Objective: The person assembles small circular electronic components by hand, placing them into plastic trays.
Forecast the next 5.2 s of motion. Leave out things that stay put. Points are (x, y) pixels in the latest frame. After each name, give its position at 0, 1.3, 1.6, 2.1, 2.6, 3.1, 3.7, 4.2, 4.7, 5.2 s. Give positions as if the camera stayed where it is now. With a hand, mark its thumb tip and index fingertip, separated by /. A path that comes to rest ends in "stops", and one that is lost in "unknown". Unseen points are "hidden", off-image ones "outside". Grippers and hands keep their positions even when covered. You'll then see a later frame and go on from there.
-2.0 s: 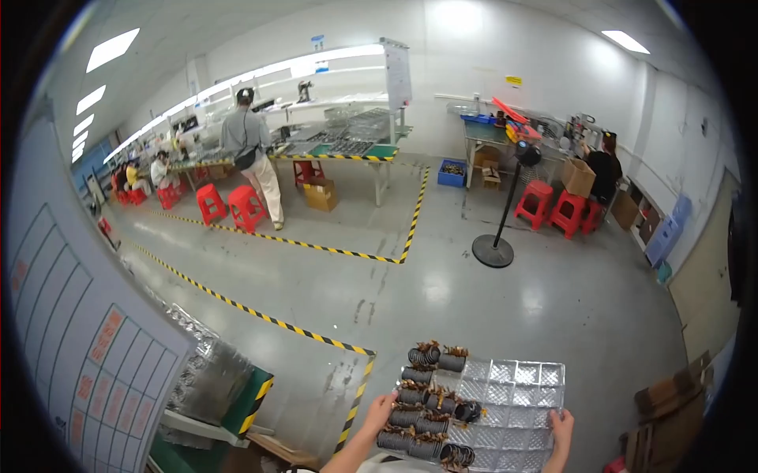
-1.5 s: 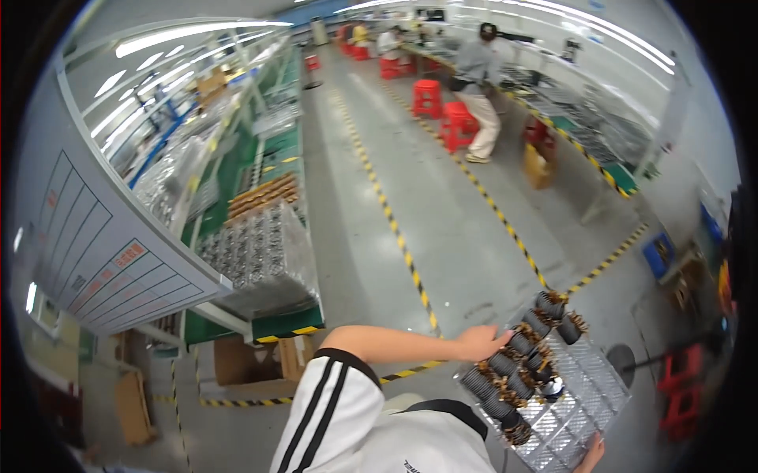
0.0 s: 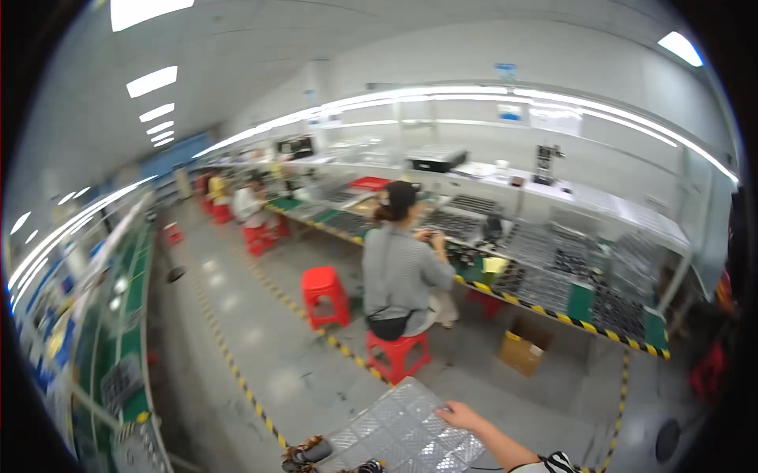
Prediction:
clear plastic tray of round displays: (385, 440) (296, 262) (288, 242) (300, 223) (313, 208) (300, 216) stops
stack of round displays with ribbon cables: hidden (281, 271) (277, 249) (284, 226) (298, 210) (287, 216) stops
small bunch of round displays: hidden (288, 257) (281, 237) (294, 217) (308, 203) (296, 212) stops
left hand: (350, 462)/(353, 467) (258, 258)/(259, 266) (254, 241)/(255, 248) (274, 213)/(273, 219) (294, 201)/(291, 206) (284, 208)/(282, 215) (283, 210)/(282, 215) (286, 206)/(283, 212) (274, 185)/(274, 180) (278, 192)/(276, 188)
right hand: (436, 411)/(446, 410) (328, 244)/(333, 249) (315, 225)/(321, 230) (322, 216)/(324, 220) (330, 201)/(329, 206) (316, 210)/(318, 214) stops

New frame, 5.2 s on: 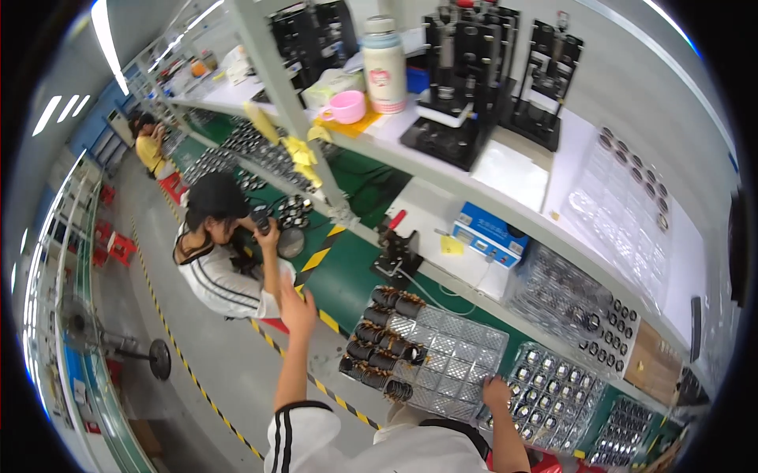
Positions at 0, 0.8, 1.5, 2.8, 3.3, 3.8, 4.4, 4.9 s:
clear plastic tray of round displays: (424, 355) (430, 355) (453, 352) (464, 353) stops
stack of round displays with ribbon cables: (399, 390) (397, 390) (428, 387) (431, 384) (441, 388) (473, 412) (509, 428) (523, 433)
small bunch of round displays: (415, 354) (414, 355) (445, 351) (454, 356) (453, 356) (451, 357) (448, 351) (445, 351)
left hand: (307, 293)/(285, 274) (347, 336)/(348, 337) (368, 345)/(358, 342) (443, 354)/(456, 347) (448, 355)/(463, 356) (451, 349)/(466, 351) (440, 350)/(454, 347) (437, 360)/(446, 352)
right hand: (488, 377)/(496, 381) (486, 387)/(487, 391) (493, 396)/(493, 396) (423, 393)/(442, 380) (434, 397)/(450, 381) (467, 415)/(477, 405) (508, 430)/(512, 425) (521, 433)/(525, 431)

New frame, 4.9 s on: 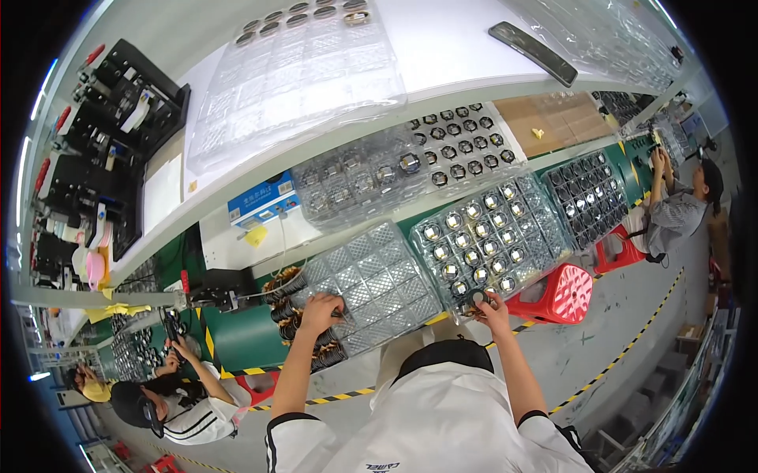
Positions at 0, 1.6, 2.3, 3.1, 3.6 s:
stack of round displays with ribbon cables: (480, 300) (486, 270) (487, 272) (489, 266) (489, 266)
small bunch of round displays: (336, 310) (459, 265) stops
short stack of dark round displays: hidden (350, 301) (350, 300) (462, 278) (465, 274)
left hand: (341, 321)/(338, 310) (459, 275)/(452, 264) (357, 300)/(339, 297) (441, 269)/(435, 258) (430, 239)/(416, 229)
right hand: (479, 302)/(484, 294) (481, 277)/(503, 254) (484, 283)/(508, 256) (534, 314)/(537, 311) (531, 301)/(522, 294)

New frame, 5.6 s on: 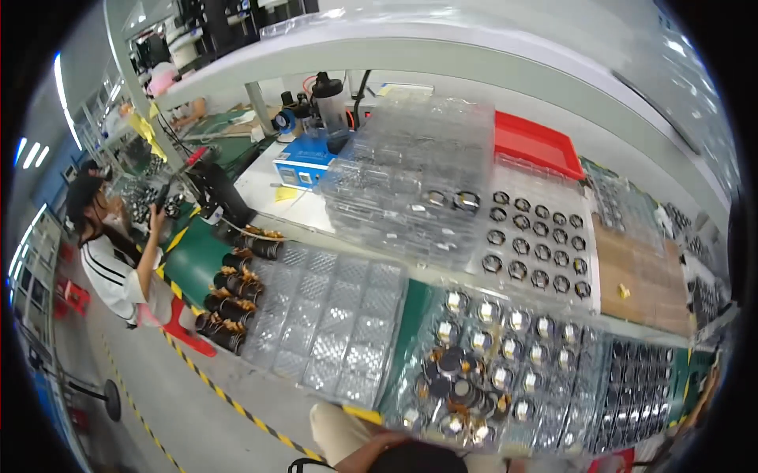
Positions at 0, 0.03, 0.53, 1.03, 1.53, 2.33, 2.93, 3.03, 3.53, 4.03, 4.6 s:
round watch housing with battery: (455, 302) (455, 302) (455, 302) (455, 302) (448, 297) (476, 412) (471, 421) stops
round black display: hidden hidden hidden hidden (487, 403) (506, 423) (490, 434) (491, 435) (492, 438) stops
left hand: (423, 426)/(426, 422) (419, 429)/(422, 424) (437, 464)/(436, 447) (423, 465)/(430, 461) (449, 294)/(440, 281) (468, 411)/(472, 392) (474, 419)/(475, 398) (474, 421)/(475, 401) stops
right hand: (517, 435)/(526, 421) (513, 439)/(521, 425) (497, 452)/(495, 438) (501, 412)/(517, 390) (494, 408)/(503, 398) (503, 428)/(512, 408) (489, 438)/(499, 422) (489, 439)/(499, 423) stops

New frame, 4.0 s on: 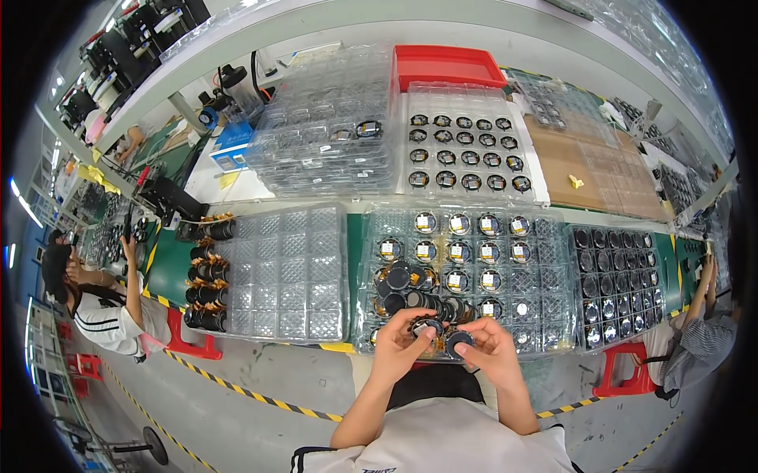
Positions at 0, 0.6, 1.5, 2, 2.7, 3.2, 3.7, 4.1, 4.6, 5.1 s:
round watch housing with battery: (426, 329) (426, 331) (426, 333) (428, 333) (424, 332) (429, 335) (434, 338) (435, 342) stops
left hand: (432, 331)/(432, 312) (434, 333)/(432, 313) (432, 335)/(431, 311) (436, 339)/(433, 310) (431, 335)/(429, 315) (435, 337)/(433, 319) (443, 346)/(438, 320) (445, 348)/(441, 324) stops

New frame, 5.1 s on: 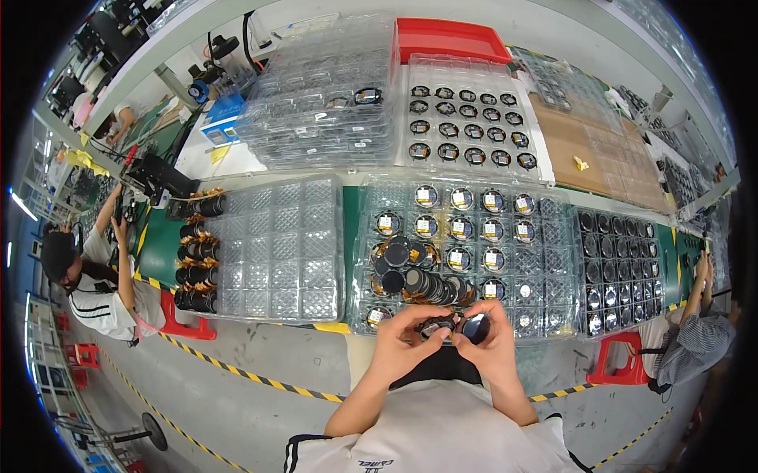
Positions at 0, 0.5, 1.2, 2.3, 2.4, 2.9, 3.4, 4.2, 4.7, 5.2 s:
round watch housing with battery: (436, 326) (435, 327) (437, 329) (446, 322) (447, 321) (449, 320) (447, 324) (389, 192) stops
round black display: (475, 329) (475, 332) (460, 349) (449, 327) (448, 328) (449, 322) (447, 327) (389, 192) stops
round black display: hidden hidden hidden hidden hidden hidden hidden (466, 293) (463, 290) (398, 253)
left hand: (445, 332)/(443, 310) (444, 332)/(443, 312) (442, 333)/(443, 314) (451, 332)/(453, 304) (454, 335)/(454, 303) (447, 330)/(449, 305) (449, 330)/(449, 305) (388, 193)/(384, 181) (388, 219)/(374, 211) (370, 222)/(359, 223)
right hand: (454, 338)/(469, 313) (453, 341)/(470, 316) (461, 350)/(466, 331) (460, 335)/(463, 323) (461, 332)/(464, 321) (461, 325)/(468, 307) (460, 324)/(463, 312) (504, 302)/(510, 282) (465, 301)/(471, 285) (401, 263)/(403, 241)

